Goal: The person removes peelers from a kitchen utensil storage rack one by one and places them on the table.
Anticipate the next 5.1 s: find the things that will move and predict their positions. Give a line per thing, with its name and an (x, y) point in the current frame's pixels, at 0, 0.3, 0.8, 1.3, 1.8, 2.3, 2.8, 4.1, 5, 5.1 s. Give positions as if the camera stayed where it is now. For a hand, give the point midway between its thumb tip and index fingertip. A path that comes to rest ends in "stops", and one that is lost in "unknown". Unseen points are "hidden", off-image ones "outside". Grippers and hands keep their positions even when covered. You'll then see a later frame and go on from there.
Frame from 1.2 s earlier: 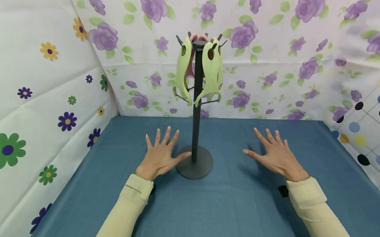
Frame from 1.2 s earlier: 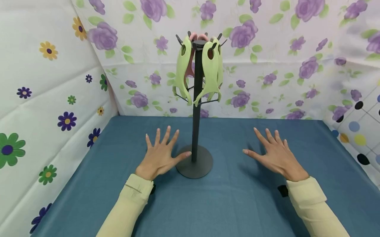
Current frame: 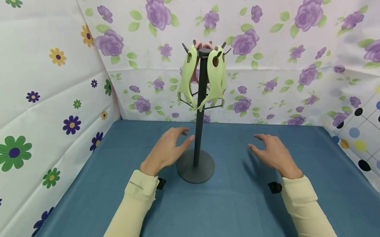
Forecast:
left hand: (190, 133) (196, 124) (199, 119) (202, 121) (202, 122) (202, 123) (202, 122) (200, 120) stops
right hand: (247, 140) (244, 130) (237, 120) (234, 116) (233, 115) (234, 109) (235, 105) (227, 100) (208, 100) (208, 99)

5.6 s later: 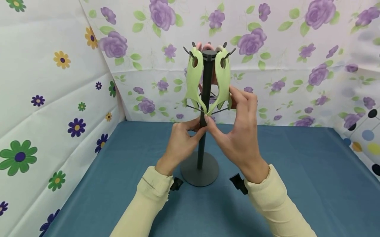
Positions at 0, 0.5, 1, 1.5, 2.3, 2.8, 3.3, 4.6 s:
light green Y-shaped peeler: (223, 81) (225, 80) (232, 75) (240, 74) (245, 91) (249, 97) (252, 101) (253, 110)
right hand: (214, 102) (217, 100) (223, 95) (229, 96) (236, 109) (239, 113) (242, 115) (244, 122)

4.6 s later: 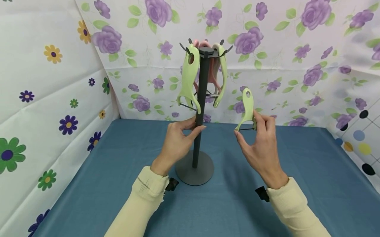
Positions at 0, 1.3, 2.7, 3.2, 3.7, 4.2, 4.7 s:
light green Y-shaped peeler: (249, 109) (247, 117) (242, 126) (240, 129) (239, 133) (239, 136) (237, 139)
right hand: (240, 121) (240, 126) (236, 135) (235, 137) (235, 141) (235, 143) (233, 146)

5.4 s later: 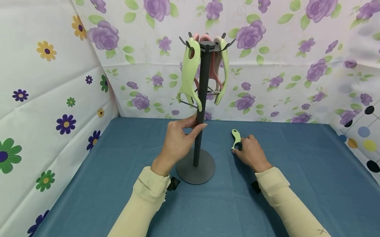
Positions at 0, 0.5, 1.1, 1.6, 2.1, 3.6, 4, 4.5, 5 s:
light green Y-shaped peeler: (190, 72) (190, 72) (190, 72) (190, 72) (190, 72) (209, 74) (213, 73) stops
right hand: (233, 148) (233, 149) (233, 147) (234, 141) (234, 137) (228, 124) (228, 120) (228, 117) (226, 111)

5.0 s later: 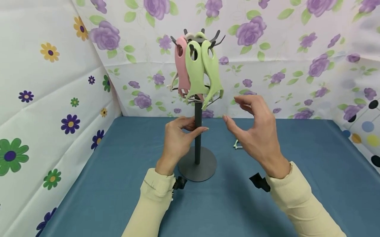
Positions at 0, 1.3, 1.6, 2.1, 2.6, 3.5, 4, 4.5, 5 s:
light green Y-shaped peeler: (213, 71) (213, 71) (212, 71) (213, 71) (214, 71) (218, 66) (221, 63) (226, 62) (231, 66)
right hand: (227, 109) (208, 97) (207, 96) (209, 97) (210, 97) (214, 92) (216, 89) (219, 90) (224, 92)

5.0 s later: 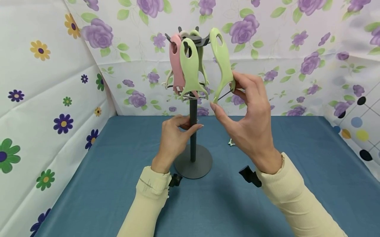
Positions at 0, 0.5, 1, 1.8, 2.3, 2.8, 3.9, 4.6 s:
light green Y-shaped peeler: (224, 65) (231, 71) (237, 79) (244, 90) (247, 96) (248, 101) (251, 107) (255, 112)
right hand: (217, 90) (223, 95) (228, 101) (239, 108) (241, 112) (242, 115) (247, 121) (250, 124)

